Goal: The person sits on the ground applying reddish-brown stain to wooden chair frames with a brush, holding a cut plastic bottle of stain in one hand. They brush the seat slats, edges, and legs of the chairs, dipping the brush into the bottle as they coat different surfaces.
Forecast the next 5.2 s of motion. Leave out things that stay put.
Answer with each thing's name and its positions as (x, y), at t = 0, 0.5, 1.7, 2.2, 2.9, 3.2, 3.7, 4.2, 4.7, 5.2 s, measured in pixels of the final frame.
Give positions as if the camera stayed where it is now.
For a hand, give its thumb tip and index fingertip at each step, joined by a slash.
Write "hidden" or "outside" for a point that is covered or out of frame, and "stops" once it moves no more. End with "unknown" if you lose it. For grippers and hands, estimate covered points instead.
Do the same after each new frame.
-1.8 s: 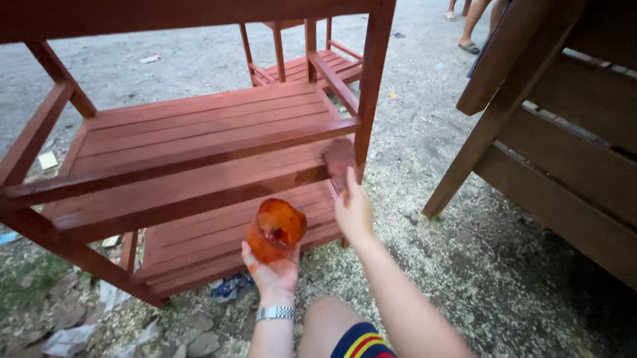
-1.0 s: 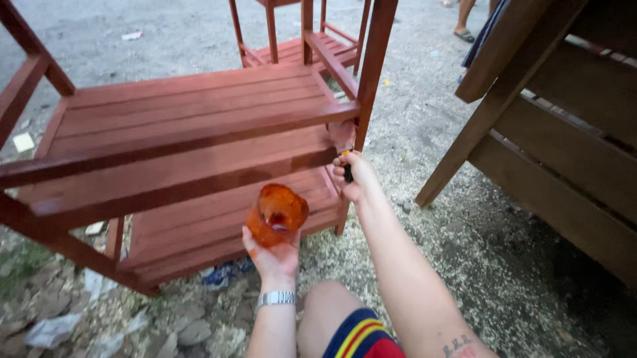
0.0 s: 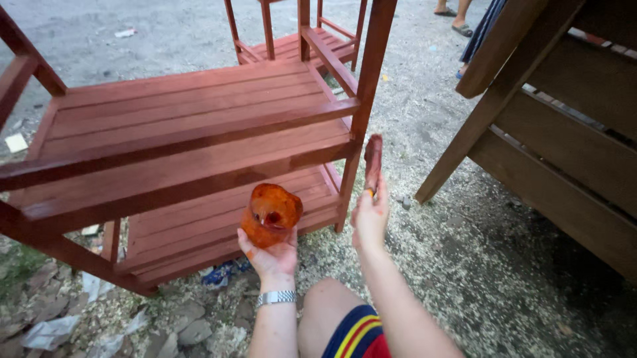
cut plastic bottle of stain: (271, 215) (281, 216) (283, 223) (202, 259) (164, 257) (172, 248) (132, 260) (102, 268) (87, 279) (135, 254)
paintbrush with yellow and black handle: (372, 174) (377, 174) (366, 181) (254, 215) (260, 203) (309, 191) (255, 201) (250, 199) (166, 233) (267, 178)
left hand: (238, 231)/(256, 211) (248, 231)/(266, 210) (251, 241)/(268, 219) (164, 299)/(180, 262) (118, 289)/(144, 250) (122, 273)/(150, 241) (79, 293)/(111, 253) (45, 307)/(75, 262) (33, 319)/(66, 276) (82, 284)/(118, 248)
right hand: (363, 190)/(380, 169) (374, 191)/(383, 172) (369, 199)/(370, 178) (253, 231)/(257, 208) (254, 223)/(265, 202) (310, 210)/(309, 201) (248, 227)/(259, 209) (261, 221)/(269, 203) (172, 255)/(179, 237) (288, 184)/(285, 173)

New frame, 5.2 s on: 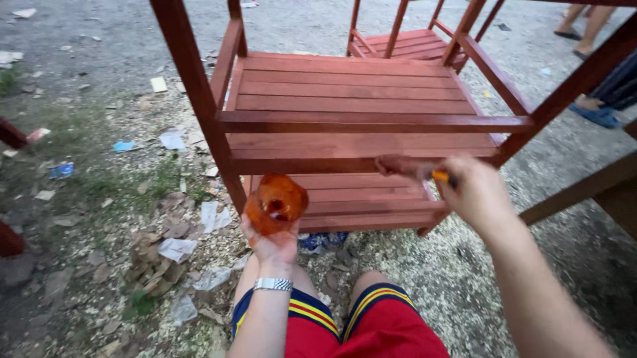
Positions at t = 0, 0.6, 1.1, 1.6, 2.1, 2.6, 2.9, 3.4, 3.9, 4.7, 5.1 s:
cut plastic bottle of stain: (276, 204) (287, 197) (259, 207) (270, 209) (317, 204) (334, 200) (344, 202) (343, 204) (338, 205) (341, 202) (333, 202)
paintbrush with yellow and black handle: (418, 171) (395, 151) (311, 172) (444, 159) (488, 169) (459, 171) (471, 168) (488, 161) (502, 159) (417, 165) (477, 158)
left hand: (242, 217)/(259, 195) (251, 207)/(274, 187) (225, 218)/(243, 196) (237, 219)/(256, 198) (283, 208)/(303, 193) (303, 202)/(321, 189) (312, 203)/(329, 191) (312, 206)/(328, 193) (307, 207)/(325, 196) (312, 203)/(327, 190) (302, 206)/(320, 191)
right hand: (439, 181)/(438, 171) (391, 152)/(402, 142) (303, 164)/(302, 163) (438, 153)/(440, 154) (484, 161)/(481, 159) (463, 175)/(462, 169) (466, 164)/(466, 167) (485, 154)/(482, 157) (505, 150)/(506, 149) (419, 163)/(422, 160) (474, 148)/(476, 149)

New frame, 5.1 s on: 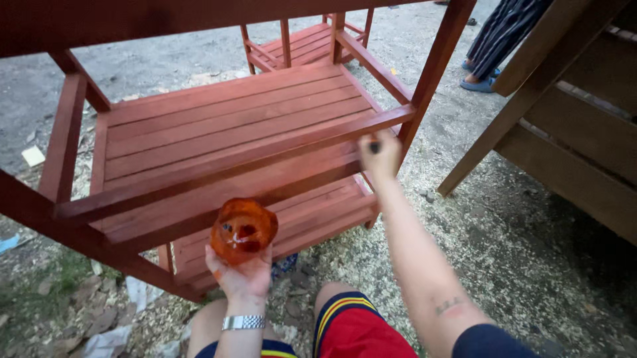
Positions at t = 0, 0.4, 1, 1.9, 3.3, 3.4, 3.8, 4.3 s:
cut plastic bottle of stain: (243, 231) (245, 229) (210, 243) (176, 262) (148, 270) (143, 272) (135, 281) (125, 294)
paintbrush with yellow and black handle: (369, 145) (395, 145) (389, 144) (223, 193) (183, 216) (181, 215) (192, 201) (217, 184)
left hand: (206, 248)/(229, 223) (208, 248)/(229, 221) (169, 265)/(195, 231) (135, 291)/(158, 251) (109, 307)/(129, 266) (102, 310)/(125, 269) (92, 319)/(113, 279) (79, 338)/(101, 296)
right hand: (363, 136)/(366, 136) (391, 144)/(393, 142) (391, 141)/(390, 141) (238, 183)/(233, 180) (195, 218)/(193, 210) (189, 219)/(184, 211) (190, 199)/(189, 191) (207, 179)/(212, 175)

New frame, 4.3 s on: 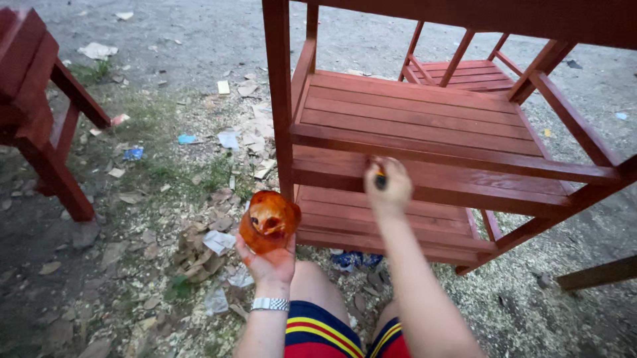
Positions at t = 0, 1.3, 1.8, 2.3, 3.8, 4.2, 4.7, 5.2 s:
cut plastic bottle of stain: (269, 222) (275, 196) (274, 194) (275, 191) (301, 194) (328, 199) (343, 221) (327, 198)
paintbrush with yellow and black handle: (377, 171) (366, 86) (310, 105) (338, 129) (443, 117) (457, 186) (383, 236) (369, 194)
left hand: (234, 236)/(252, 214) (240, 211)/(260, 191) (240, 209)/(259, 188) (241, 206)/(259, 186) (267, 204)/(285, 187) (292, 200)/(310, 181) (313, 209)/(342, 195) (292, 197)/(314, 178)
right hand: (373, 163)/(376, 161) (375, 82)/(376, 74) (310, 95)/(305, 99) (333, 107)/(334, 115) (443, 100)/(442, 108) (486, 186)/(485, 186) (376, 236)/(382, 234) (375, 190)/(373, 193)

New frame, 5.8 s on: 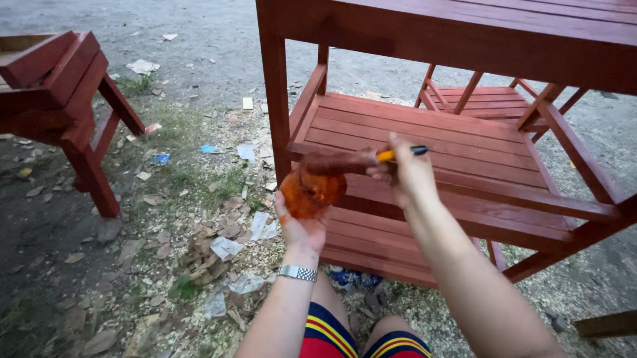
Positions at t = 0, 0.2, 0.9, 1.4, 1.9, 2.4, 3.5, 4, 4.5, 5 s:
cut plastic bottle of stain: (312, 191) (307, 188) (285, 200) (273, 206) (274, 201) (275, 204) (281, 211) (302, 213) (318, 225) (340, 224)
paintbrush with yellow and black handle: (363, 159) (362, 151) (317, 135) (312, 133) (302, 133) (302, 128) (329, 145) (434, 164) (352, 138) (521, 187)
left hand: (276, 194)/(296, 179) (274, 192)/(293, 179) (253, 213)/(269, 197) (245, 224)/(259, 205) (245, 220)/(256, 201) (247, 224)/(257, 205) (253, 227)/(265, 209) (275, 228)/(286, 210) (290, 235)/(298, 217) (313, 231)/(323, 215)
right hand: (395, 136)/(386, 150) (398, 126)/(383, 140) (319, 124)/(319, 132) (312, 128)/(314, 135) (307, 129)/(308, 132) (313, 124)/(315, 128) (318, 127)/(321, 131) (435, 154)/(439, 162) (354, 129)/(356, 136) (495, 170)/(505, 174)

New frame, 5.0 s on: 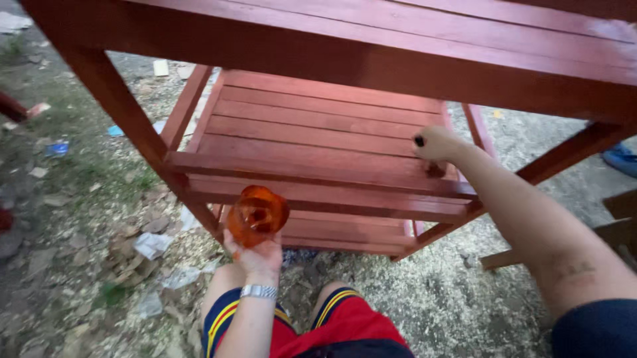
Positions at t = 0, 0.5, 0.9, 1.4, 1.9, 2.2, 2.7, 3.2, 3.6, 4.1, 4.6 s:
cut plastic bottle of stain: (256, 216) (237, 226) (251, 218) (268, 221) (253, 234) (271, 235) (289, 227) (317, 214) (341, 214) (320, 207) (294, 193)
paintbrush with yellow and black handle: (429, 157) (256, 125) (383, 133) (354, 230) (277, 274) (283, 268) (331, 232) (383, 215) (454, 190) (470, 152) (371, 151)
left hand: (224, 231)/(239, 207) (201, 242)/(218, 215) (214, 227)/(237, 203) (228, 220)/(257, 200) (223, 230)/(254, 208) (238, 229)/(267, 212) (255, 223)/(283, 204) (284, 210)/(310, 199) (305, 211)/(329, 206) (277, 204)/(301, 185) (250, 195)/(271, 174)
right hand: (408, 142)/(417, 144) (256, 112)/(266, 122) (370, 114)/(374, 122) (377, 235)/(373, 241) (280, 298)/(286, 299) (275, 278)/(277, 272) (339, 222)/(336, 223) (431, 201)/(407, 211) (510, 189)/(492, 197) (474, 127)/(467, 137) (363, 125)/(367, 133)

